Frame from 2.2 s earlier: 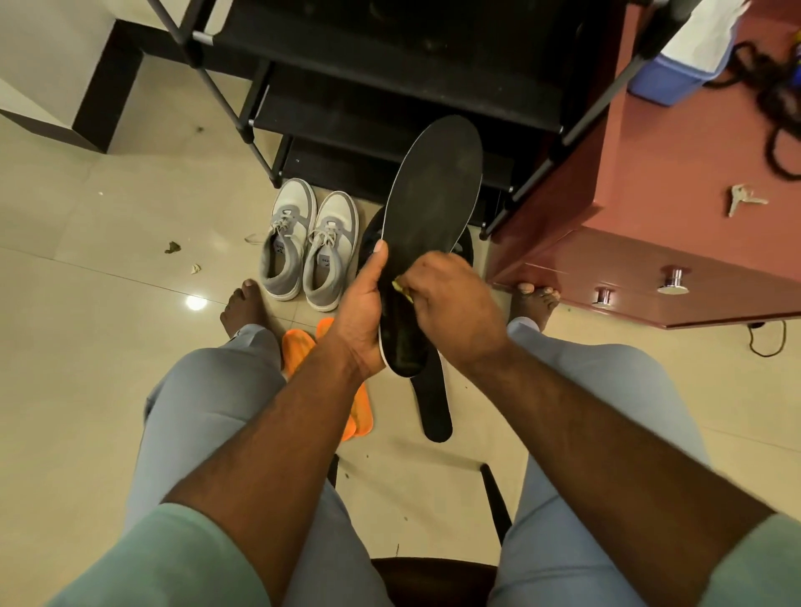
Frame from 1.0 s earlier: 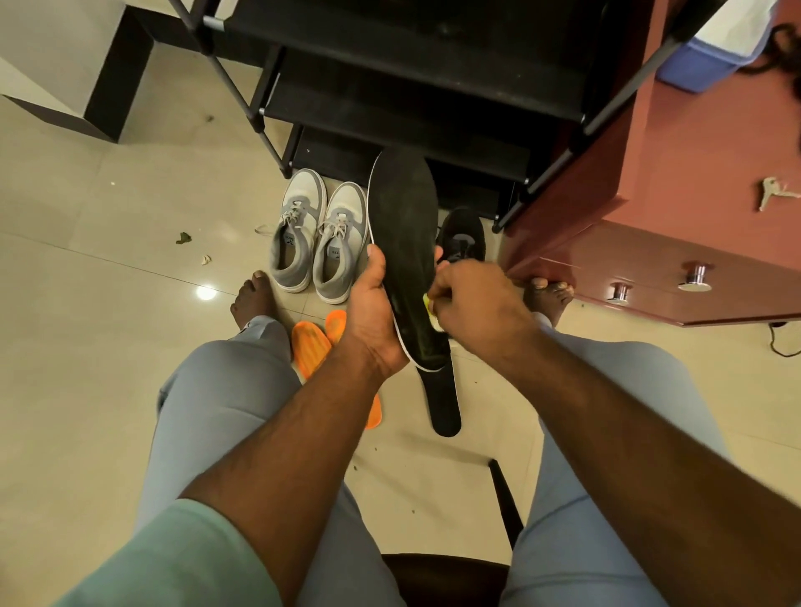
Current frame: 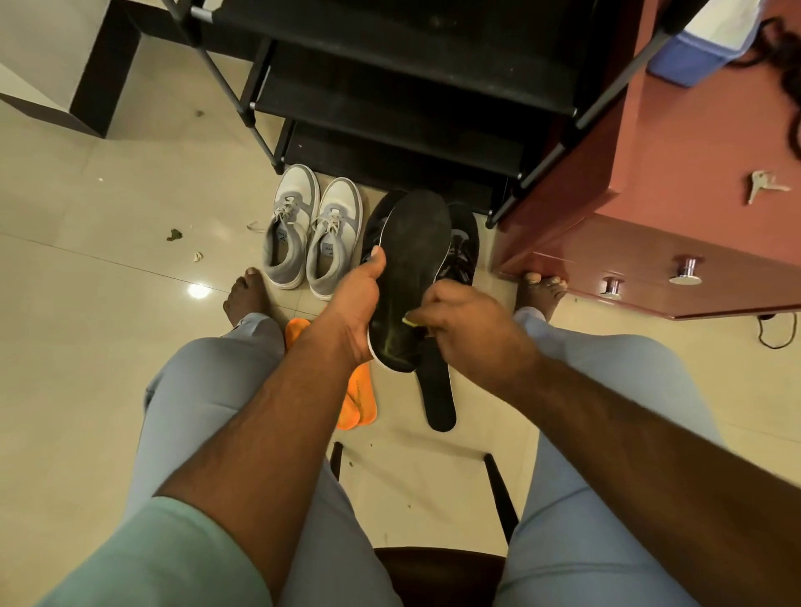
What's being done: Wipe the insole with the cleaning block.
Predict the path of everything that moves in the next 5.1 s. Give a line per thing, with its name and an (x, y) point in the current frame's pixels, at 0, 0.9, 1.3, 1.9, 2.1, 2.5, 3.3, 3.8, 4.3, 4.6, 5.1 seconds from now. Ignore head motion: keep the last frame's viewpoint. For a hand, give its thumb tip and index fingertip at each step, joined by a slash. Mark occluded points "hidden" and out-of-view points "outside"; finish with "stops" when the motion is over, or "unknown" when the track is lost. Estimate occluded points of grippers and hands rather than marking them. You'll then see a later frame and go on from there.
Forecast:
black and white insole: (409, 275) (405, 270) (415, 264) (406, 275) (413, 260) (407, 266) (400, 263) (385, 262) (388, 264) (412, 262) (420, 260)
small yellow cleaning block: (411, 320) (399, 314) (397, 309) (380, 346) (398, 303) (382, 310) (384, 307) (384, 324) (395, 330) (409, 297) (412, 312)
left hand: (382, 248)/(428, 271) (383, 246)/(421, 275) (390, 252)/(426, 280) (378, 254)/(414, 277) (382, 251)/(425, 279) (375, 251)/(419, 279) (376, 248)/(434, 274) (352, 240)/(419, 261) (350, 241)/(423, 263) (374, 247)/(440, 265) (382, 252)/(444, 272)
right hand: (436, 336)/(410, 321) (422, 336)/(396, 323) (416, 313)/(393, 306) (398, 334)/(379, 342) (414, 307)/(394, 310) (396, 314)/(379, 303) (404, 305)/(383, 297) (403, 324)/(388, 320) (412, 332)/(401, 329) (424, 300)/(411, 297) (429, 312)/(414, 311)

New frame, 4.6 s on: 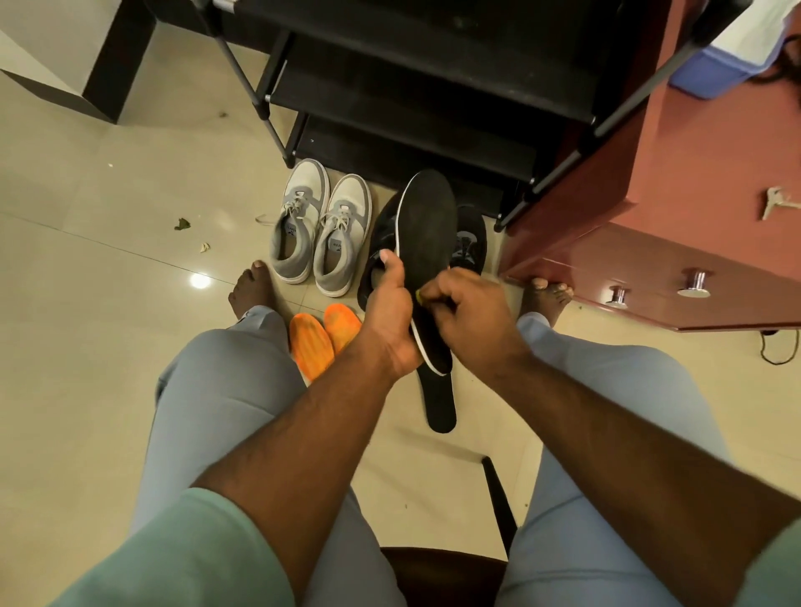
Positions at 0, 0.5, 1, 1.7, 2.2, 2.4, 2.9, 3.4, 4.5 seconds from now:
black and white insole: (425, 263) (434, 261) (432, 258) (425, 259) (369, 226) (368, 227) (367, 229) (416, 246) (427, 255)
small yellow cleaning block: (422, 298) (425, 313) (433, 285) (438, 285) (429, 317) (415, 324) (400, 323) (438, 266) (444, 326)
left hand: (389, 247)/(454, 268) (396, 251)/(457, 275) (406, 257)/(458, 276) (405, 235)/(442, 248) (363, 225)/(410, 232) (357, 226)/(408, 233) (353, 224)/(410, 232) (394, 247)/(448, 250) (407, 253)/(451, 264)
right hand: (437, 301)/(424, 298) (441, 314)/(427, 312) (446, 284)/(432, 282) (448, 281)/(435, 278) (435, 313)/(424, 313) (433, 324)/(420, 329) (418, 324)/(408, 324) (447, 264)/(435, 257) (456, 321)/(442, 322)

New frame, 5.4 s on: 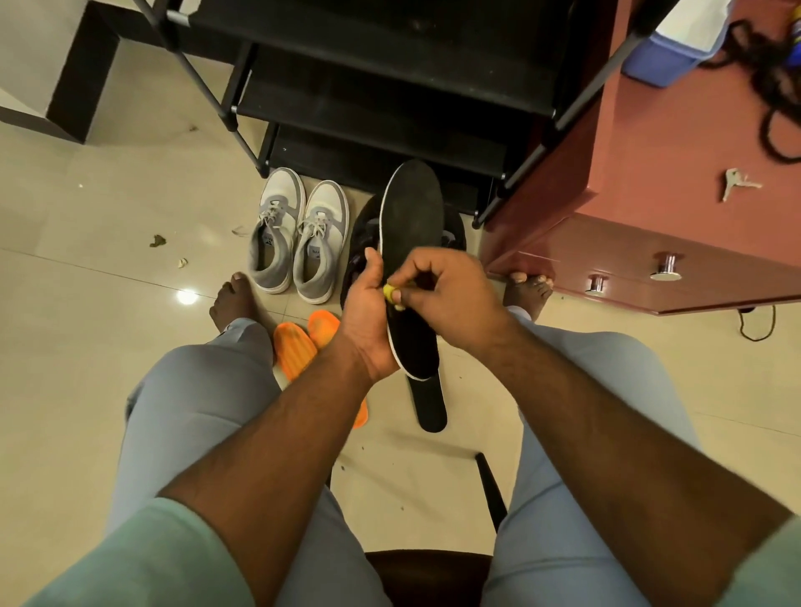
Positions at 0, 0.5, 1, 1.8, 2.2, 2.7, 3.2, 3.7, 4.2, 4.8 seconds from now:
black and white insole: (400, 258) (388, 261) (377, 245) (372, 257) (358, 256) (358, 254) (360, 260) (391, 287) (397, 302) (400, 314)
small yellow cleaning block: (392, 294) (384, 305) (403, 330) (424, 266) (383, 302) (418, 279) (385, 294) (398, 268) (396, 272) (402, 297)
left hand: (378, 246)/(442, 263) (362, 245)/(430, 261) (339, 241)/(410, 242) (316, 205)/(377, 199) (317, 219)/(389, 213) (309, 218)/(387, 209) (316, 220)/(392, 216) (345, 230)/(423, 240) (344, 224)/(414, 236) (343, 228)/(425, 244)
right hand: (390, 296)/(385, 290) (391, 305)/(384, 299) (412, 330)/(402, 329) (426, 270)/(415, 249) (404, 304)/(378, 297) (431, 275)/(411, 257) (390, 291)/(378, 279) (403, 267)/(395, 258) (409, 271)/(393, 266) (420, 296)/(403, 294)

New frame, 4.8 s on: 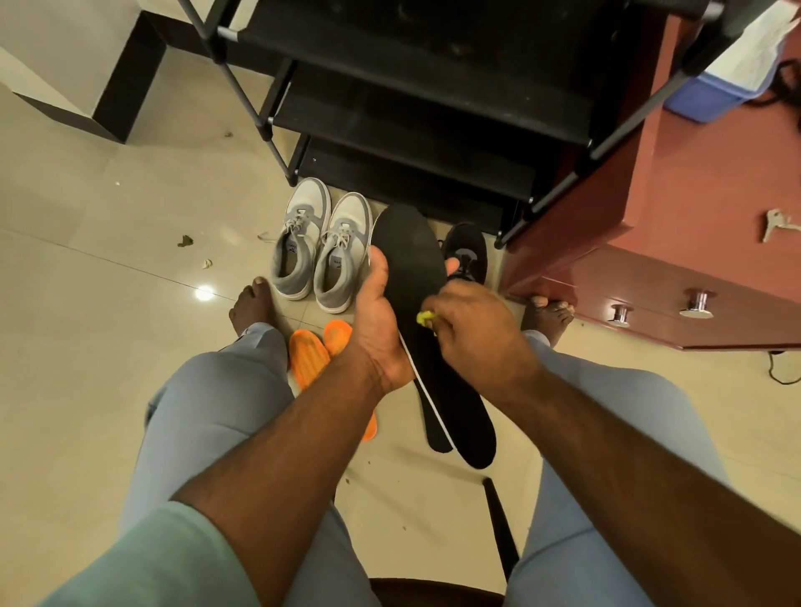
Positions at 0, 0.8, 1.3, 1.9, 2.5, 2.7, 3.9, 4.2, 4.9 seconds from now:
black and white insole: (423, 335) (431, 340) (433, 343) (435, 348) (438, 351) (430, 347) (431, 345) (433, 345) (425, 382)
small yellow cleaning block: (427, 319) (432, 236) (444, 244) (444, 240) (432, 253) (404, 263) (480, 268) (480, 258) (435, 280)
left hand: (373, 246)/(452, 267) (379, 249)/(460, 269) (383, 244)/(469, 270) (381, 246)/(475, 272) (379, 249)/(472, 272) (368, 245)/(463, 270) (437, 257)/(428, 254) (452, 290)/(433, 239) (457, 331)/(463, 280)
right hand: (445, 319)/(428, 316) (443, 232)/(430, 222) (455, 237)/(442, 228) (452, 236)/(441, 227) (439, 249)/(431, 237) (411, 260)/(399, 252) (469, 273)/(468, 254) (473, 261)/(474, 242) (445, 282)/(433, 264)

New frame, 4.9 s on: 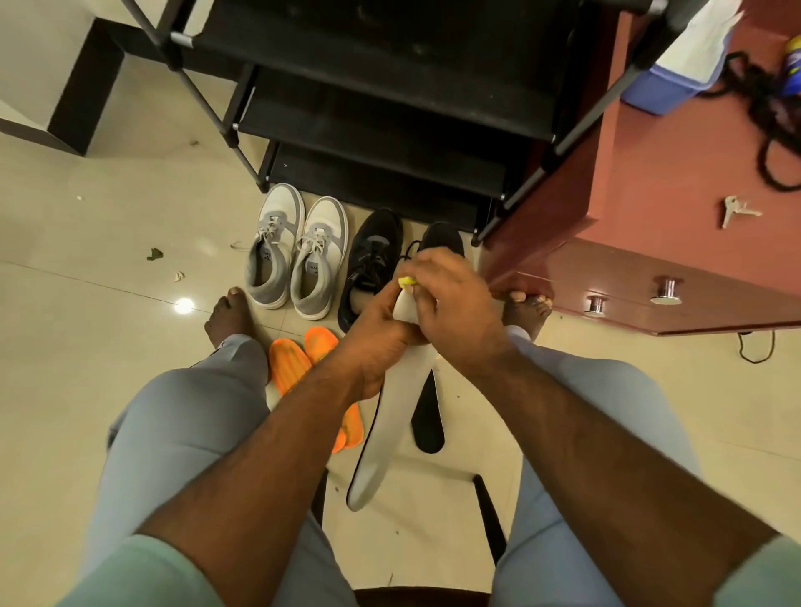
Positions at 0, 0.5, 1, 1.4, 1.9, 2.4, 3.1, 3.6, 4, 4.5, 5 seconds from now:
small yellow cleaning block: (407, 282) (410, 277) (445, 258) (437, 255) (412, 271) (396, 289) (381, 323) (386, 309) (393, 315) (405, 284) (420, 272)
left hand: (432, 332)/(435, 280) (428, 326)/(430, 267) (428, 324)/(424, 248) (430, 327)/(425, 250) (422, 326)/(419, 247) (366, 254)/(407, 242) (366, 251)/(397, 233) (363, 253)/(403, 244) (360, 255)/(407, 249) (379, 253)/(426, 253) (376, 255)/(422, 250)
right hand: (416, 284)/(403, 266) (416, 282)/(404, 264) (443, 256)/(441, 243) (436, 251)/(437, 240) (407, 270)/(414, 267) (390, 285)/(398, 284) (376, 323)/(368, 311) (389, 307)/(382, 297) (393, 317)/(386, 301) (408, 287)/(402, 274) (420, 270)/(413, 259)

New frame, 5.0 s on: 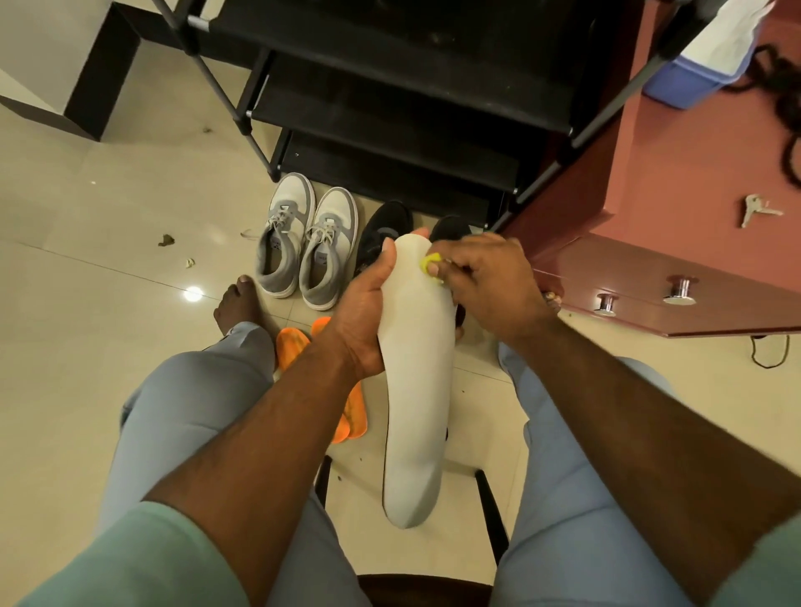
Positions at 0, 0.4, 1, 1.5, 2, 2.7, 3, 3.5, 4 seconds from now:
black and white insole: (418, 375) (418, 356) (421, 359) (419, 362) (419, 365) (409, 363) (407, 355) (393, 342) (401, 326)
small yellow cleaning block: (432, 263) (434, 278) (414, 270) (384, 270) (402, 248) (375, 292) (397, 282) (377, 299) (422, 273)
left hand: (387, 245)/(434, 240) (359, 235)/(397, 221) (360, 234)/(398, 216) (362, 236)/(394, 220) (383, 244)/(411, 230) (351, 233)/(383, 224) (340, 235)/(374, 231) (310, 234)/(362, 225) (316, 228)/(378, 225)
right hand: (432, 260)/(424, 250) (429, 275)/(425, 260) (410, 265)/(405, 264) (382, 269)/(378, 263) (403, 244)/(402, 227) (385, 294)/(375, 277) (401, 283)/(392, 266) (384, 296)/(375, 285) (419, 268)/(421, 264)

